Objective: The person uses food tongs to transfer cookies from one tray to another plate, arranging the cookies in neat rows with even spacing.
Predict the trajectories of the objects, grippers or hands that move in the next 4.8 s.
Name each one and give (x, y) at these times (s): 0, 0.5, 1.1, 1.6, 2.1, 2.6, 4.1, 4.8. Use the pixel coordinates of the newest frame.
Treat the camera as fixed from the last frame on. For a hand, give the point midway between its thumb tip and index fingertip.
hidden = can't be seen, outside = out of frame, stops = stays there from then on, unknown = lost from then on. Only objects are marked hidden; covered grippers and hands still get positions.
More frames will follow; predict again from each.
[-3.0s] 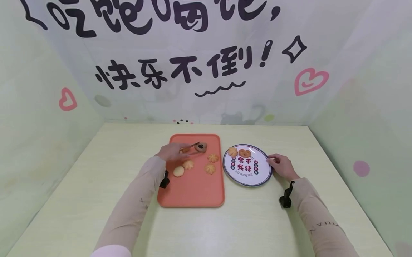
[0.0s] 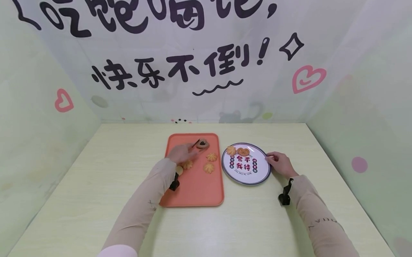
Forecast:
metal food tongs: (195, 148) (195, 148) (195, 146) (205, 151) (222, 155) (235, 156) (248, 156) (247, 156)
brown heart cookie with dark center: (203, 144) (203, 144) (203, 141) (216, 145) (231, 148) (244, 150) (255, 152) (255, 153)
left hand: (196, 148) (197, 149) (196, 148) (208, 152) (225, 156) (238, 158) (252, 158) (251, 158)

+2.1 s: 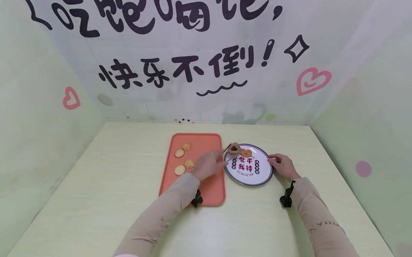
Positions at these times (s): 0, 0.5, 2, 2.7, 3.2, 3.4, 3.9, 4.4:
metal food tongs: (224, 155) (237, 156) (250, 157) stops
brown heart cookie with dark center: (234, 149) (247, 151) (258, 153) stops
left hand: (227, 157) (240, 158) (254, 159) (253, 159) (252, 162) (251, 162) (252, 162) (254, 160)

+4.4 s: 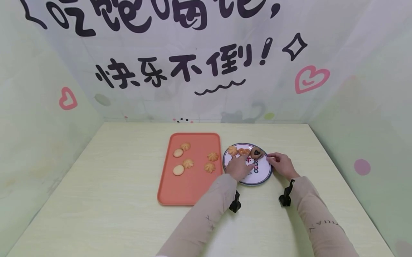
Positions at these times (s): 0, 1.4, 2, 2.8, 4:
metal food tongs: (248, 157) (233, 149) (203, 146) (171, 149) (178, 150)
left hand: (253, 159) (234, 151) (210, 144) (173, 150) (178, 150)

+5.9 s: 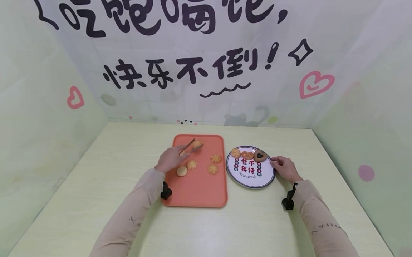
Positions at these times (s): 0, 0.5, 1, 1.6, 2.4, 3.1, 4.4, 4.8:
metal food tongs: (189, 149) (202, 152) (218, 160) (224, 164) (225, 163) (218, 156) (206, 161) (208, 160)
golden flower-shaped cookie: (197, 144) (211, 147) (227, 158) (232, 162) stops
left hand: (190, 150) (203, 152) (220, 163) (224, 166) (225, 164) (219, 158) (207, 163) (209, 162)

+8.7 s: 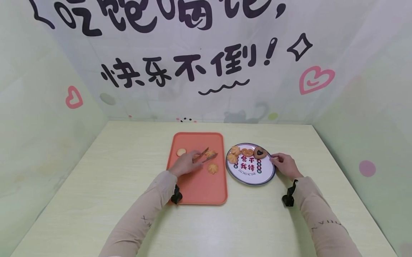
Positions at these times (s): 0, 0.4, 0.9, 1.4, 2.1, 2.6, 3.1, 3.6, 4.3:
metal food tongs: (203, 156) (205, 158) (204, 158) (203, 158) (208, 155) (224, 158) (237, 164) stops
golden flower-shaped cookie: (210, 153) (212, 155) (212, 155) (211, 155) (217, 150) (235, 155) (247, 160) stops
left hand: (203, 159) (206, 160) (205, 160) (204, 160) (209, 157) (227, 162) (240, 166) stops

